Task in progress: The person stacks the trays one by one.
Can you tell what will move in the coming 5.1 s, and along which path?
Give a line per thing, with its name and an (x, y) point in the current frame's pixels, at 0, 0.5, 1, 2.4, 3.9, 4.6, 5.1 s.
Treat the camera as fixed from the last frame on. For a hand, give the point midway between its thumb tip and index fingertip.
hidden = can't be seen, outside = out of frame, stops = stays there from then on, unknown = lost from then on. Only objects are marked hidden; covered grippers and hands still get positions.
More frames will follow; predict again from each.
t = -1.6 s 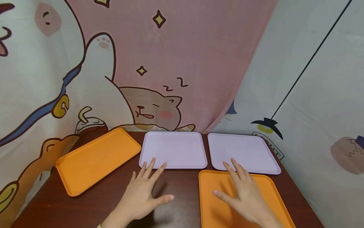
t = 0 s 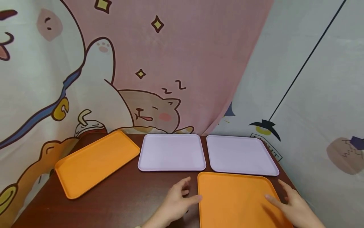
orange plastic tray: (241, 203) (241, 201) (240, 201) (229, 195) (197, 193) (184, 195) (178, 196)
left hand: (200, 187) (203, 192) (206, 196) (190, 187) (158, 188) (146, 191) (140, 193)
right hand: (278, 190) (280, 202) unknown

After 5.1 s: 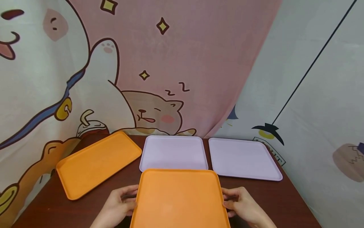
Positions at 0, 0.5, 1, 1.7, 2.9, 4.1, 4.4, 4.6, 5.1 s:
left hand: (142, 195) (140, 197) (139, 198) (138, 200) (137, 193) (145, 155) stops
right hand: (224, 198) (221, 200) (219, 201) (218, 201) (222, 199) (210, 156) (209, 154) (211, 157) (212, 159)

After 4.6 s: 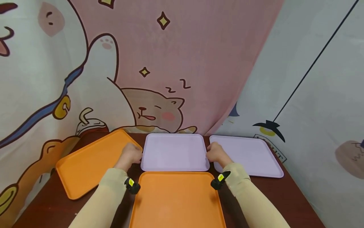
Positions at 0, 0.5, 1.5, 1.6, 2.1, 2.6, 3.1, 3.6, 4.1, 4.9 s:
lavender plastic tray: (175, 152) (175, 152) (175, 153) (175, 153) (175, 152) (176, 152) (178, 154) (176, 157) (175, 161) (177, 166)
left hand: (144, 156) (146, 156) (145, 154) (145, 154) (145, 153) (145, 153) (145, 155) (142, 157) (141, 161) (141, 167)
right hand: (212, 155) (213, 157) (213, 154) (213, 154) (213, 154) (214, 155) (218, 157) (218, 161) (219, 165) (221, 169)

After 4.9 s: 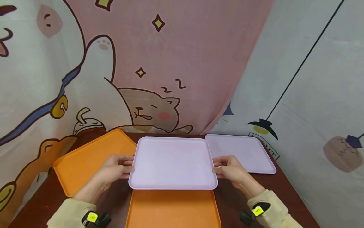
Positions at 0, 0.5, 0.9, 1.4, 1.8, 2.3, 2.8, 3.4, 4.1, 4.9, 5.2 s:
lavender plastic tray: (173, 163) (173, 166) (172, 169) (173, 173) (173, 176) (174, 178) (173, 182) (173, 186) (174, 191) (174, 195) (173, 196)
left hand: (138, 164) (137, 168) (137, 171) (137, 175) (137, 178) (137, 180) (136, 184) (137, 188) (136, 193) (137, 199) (136, 200)
right hand: (216, 166) (216, 170) (217, 172) (217, 174) (218, 177) (218, 180) (218, 184) (218, 188) (218, 193) (219, 199) (219, 200)

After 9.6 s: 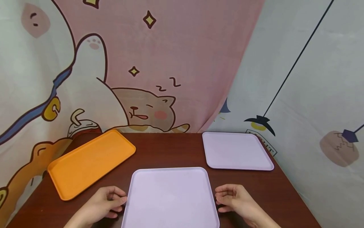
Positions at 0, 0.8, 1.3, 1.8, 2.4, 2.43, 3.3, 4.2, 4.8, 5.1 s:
orange plastic tray: (92, 163) (92, 163) (92, 163) (92, 163) (92, 163) (92, 163) (92, 162) (98, 162) (108, 164) (110, 162)
left hand: (130, 198) (104, 187) (82, 188) (64, 187) (61, 185) (61, 185) (62, 188) (64, 183) (71, 181) (73, 179)
right hand: (220, 196) (201, 174) (181, 164) (161, 155) (145, 149) (145, 148) (138, 147) (144, 150) (148, 148) (150, 150)

